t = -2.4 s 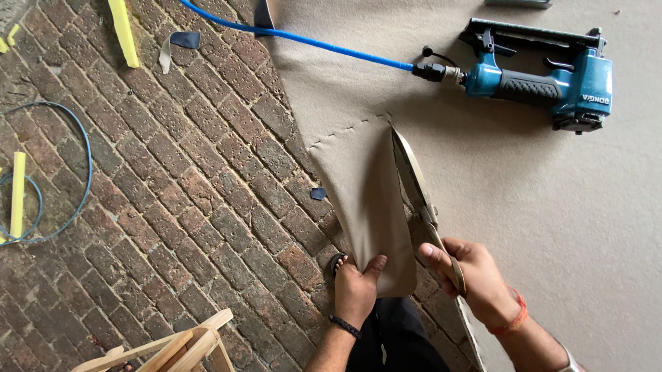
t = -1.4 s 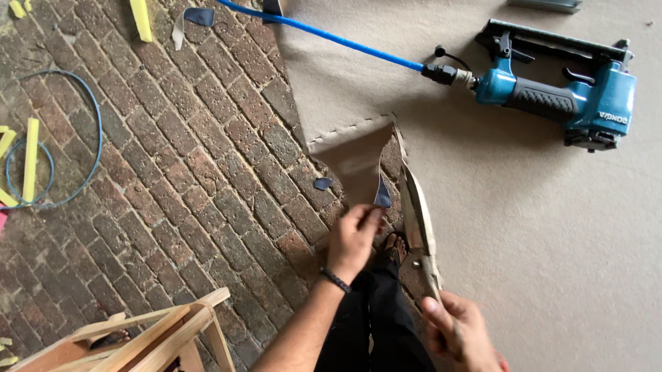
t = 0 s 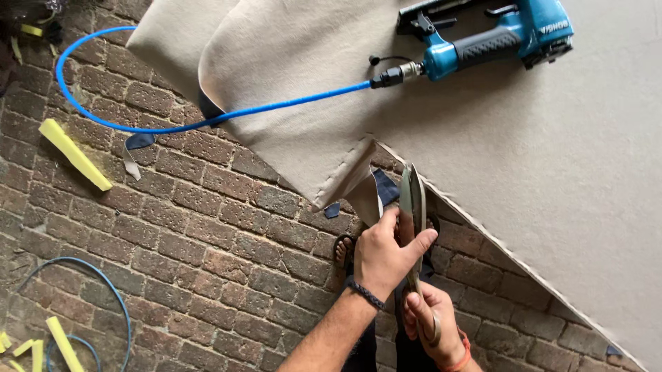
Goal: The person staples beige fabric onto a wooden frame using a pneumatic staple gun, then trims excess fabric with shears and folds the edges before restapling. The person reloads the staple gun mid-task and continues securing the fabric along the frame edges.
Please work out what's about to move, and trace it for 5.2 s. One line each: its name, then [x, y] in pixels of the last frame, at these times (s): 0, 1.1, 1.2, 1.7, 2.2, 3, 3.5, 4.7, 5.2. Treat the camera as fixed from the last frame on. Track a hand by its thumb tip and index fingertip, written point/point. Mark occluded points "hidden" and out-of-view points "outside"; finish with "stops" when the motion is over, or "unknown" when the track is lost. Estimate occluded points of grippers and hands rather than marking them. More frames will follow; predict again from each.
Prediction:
large metal shears: [412, 248] [412, 248] [413, 248] [414, 244] [413, 244] [407, 222] [410, 228] [461, 248] [468, 218]
left hand: [435, 234]/[407, 218] [438, 235]/[407, 220] [437, 236]/[405, 218] [439, 231]/[407, 219] [438, 232]/[406, 221] [417, 220]/[394, 196] [402, 251]/[399, 240] [352, 204]/[333, 193] [372, 220]/[371, 210]
right hand: [412, 294]/[410, 312] [414, 294]/[416, 314] [413, 294]/[416, 313] [417, 290]/[418, 310] [415, 292]/[415, 310] [426, 284]/[414, 303] [443, 264]/[417, 275] [491, 289]/[458, 301] [500, 273]/[504, 266]

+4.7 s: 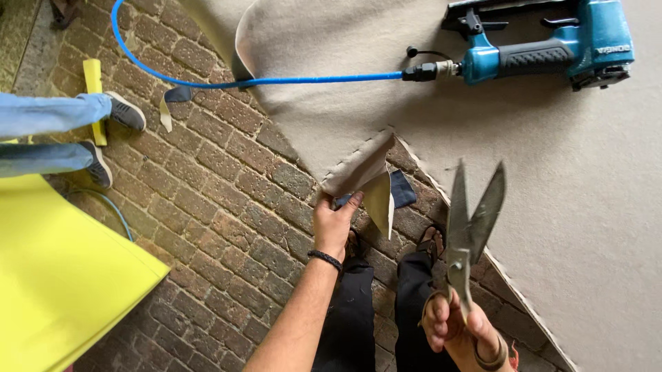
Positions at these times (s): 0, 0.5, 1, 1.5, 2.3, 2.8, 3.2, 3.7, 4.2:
large metal shears: [459, 263] [476, 236] [545, 136] [525, 117] [466, 207] [379, 267] [285, 290] [278, 224] [298, 205]
beige fabric offcut with blue backing: [372, 186] [379, 188] [379, 189] [379, 194] [380, 183] [388, 194] [384, 209] [385, 218] [395, 219]
left hand: [361, 195]/[345, 181] [376, 215]/[378, 206] [376, 202]/[385, 193] [381, 208]/[388, 203] [352, 227]/[344, 223] [326, 212]/[336, 211] [330, 187]/[339, 187] [340, 186]/[351, 192] [328, 188]/[345, 198]
right hand: [479, 311]/[443, 314] [494, 299]/[501, 293] [590, 159]/[622, 153] [571, 131]/[610, 117] [457, 247]/[458, 266] [335, 288]/[334, 299] [236, 307]/[254, 317] [222, 232]/[252, 248] [254, 201]/[270, 226]

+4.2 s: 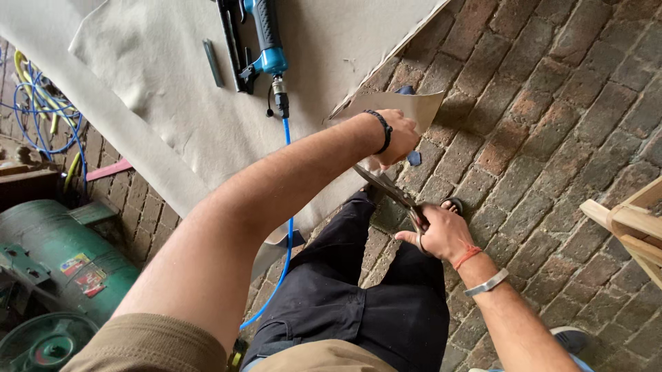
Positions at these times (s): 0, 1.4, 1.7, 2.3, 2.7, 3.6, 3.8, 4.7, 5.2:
large metal shears: [401, 198] [392, 188] [394, 190] [389, 191] [387, 195] [495, 223] [512, 182] [395, 200] [402, 207]
beige fabric offcut with blue backing: [409, 109] [386, 101] [386, 100] [381, 107] [380, 106] [420, 136] [385, 126] [384, 170] [384, 170]
left hand: [383, 172]/[393, 157] [409, 147]/[405, 149] [413, 145]/[407, 146] [416, 143]/[411, 138] [416, 141]/[413, 137] [480, 153]/[487, 156] [421, 106]/[426, 114] [353, 232]/[349, 222] [384, 152]/[386, 152]
right hand: [397, 237]/[423, 224] [380, 218]/[410, 217] [386, 213]/[415, 213] [380, 216]/[411, 218] [372, 216]/[401, 218] [466, 231]/[482, 256] [490, 209]/[507, 231] [397, 237]/[423, 236] [399, 244]/[424, 247]

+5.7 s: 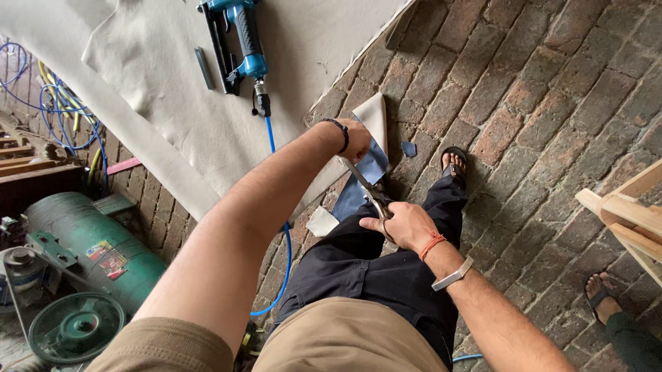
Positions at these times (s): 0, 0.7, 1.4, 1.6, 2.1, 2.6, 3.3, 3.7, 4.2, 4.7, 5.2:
large metal shears: [371, 193] [380, 179] [366, 175] [367, 174] [376, 189] [374, 187] [378, 181] [369, 179] stops
left hand: [355, 166]/[360, 164] [304, 143]/[305, 138] [306, 153]/[306, 150] [306, 152]/[306, 149] [310, 150]/[307, 149] [310, 154]/[308, 150] [313, 154]/[311, 149] stops
right hand: [363, 223]/[392, 225] [368, 211]/[381, 174] [353, 193]/[372, 173] [352, 188]/[373, 170] [376, 222]/[394, 206] [377, 225]/[403, 215] [382, 223]/[410, 220] [375, 219]/[401, 214] [372, 221]/[399, 213] [377, 210]/[400, 211] [370, 217]/[399, 211]

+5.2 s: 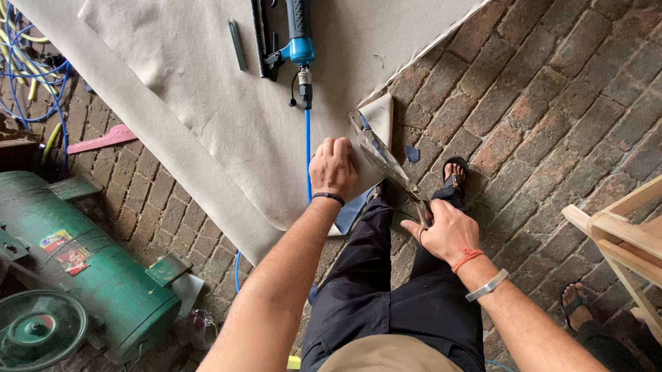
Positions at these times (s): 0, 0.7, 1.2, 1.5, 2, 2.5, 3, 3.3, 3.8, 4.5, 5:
large metal shears: [405, 183] [428, 197] [415, 204] [443, 192] [479, 147] outside outside outside outside stops
teal pneumatic staple gun with blue hose: [290, 29] [290, 29] [290, 29] [290, 29] [290, 29] [290, 29] [290, 29] [290, 29] [290, 29] outside outside
gray strip of staples: [238, 45] [238, 45] [238, 45] [238, 45] [238, 45] [238, 45] [238, 45] [238, 45] [238, 45] [238, 45] outside
left hand: [346, 155]/[348, 146] [346, 156]/[347, 148] [345, 153]/[346, 148] [349, 153]/[348, 147] [348, 143]/[345, 145] [403, 94]/[405, 114] [391, 176]/[388, 184] [380, 220]/[364, 226] [328, 178]/[316, 181] [302, 152]/[282, 151] [266, 112]/[229, 128]
right hand: [403, 224]/[433, 220] [429, 232]/[440, 226] [421, 235]/[439, 238] [448, 225]/[466, 238] [477, 187]/[490, 199] [606, 42]/[621, 64] outside outside [320, 52]/[333, 52] outside outside

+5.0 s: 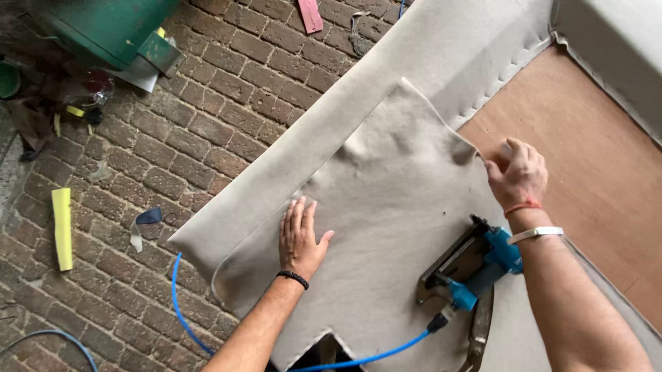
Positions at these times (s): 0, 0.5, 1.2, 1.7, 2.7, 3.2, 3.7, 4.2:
gray strip of staples: [506, 151] [606, 112] [606, 112] [606, 112] [606, 112] hidden hidden hidden
large beige fabric sheet: [398, 222] [407, 213] [414, 236] [408, 233] [411, 224] [404, 228] [403, 254] [375, 253]
left hand: [330, 234]/[312, 202] [376, 211]/[351, 169] [376, 224]/[382, 206] [380, 196]/[374, 185] [403, 153]/[397, 153] [359, 203]/[355, 189] [257, 296]/[250, 286] [229, 292]/[221, 288]
right hand: [484, 163]/[499, 142] [430, 129]/[431, 128] [477, 163]/[469, 150] [452, 145]/[450, 141] [432, 133]/[441, 132] [431, 121]/[442, 122] [437, 127]/[438, 119] [275, 286]/[265, 271]

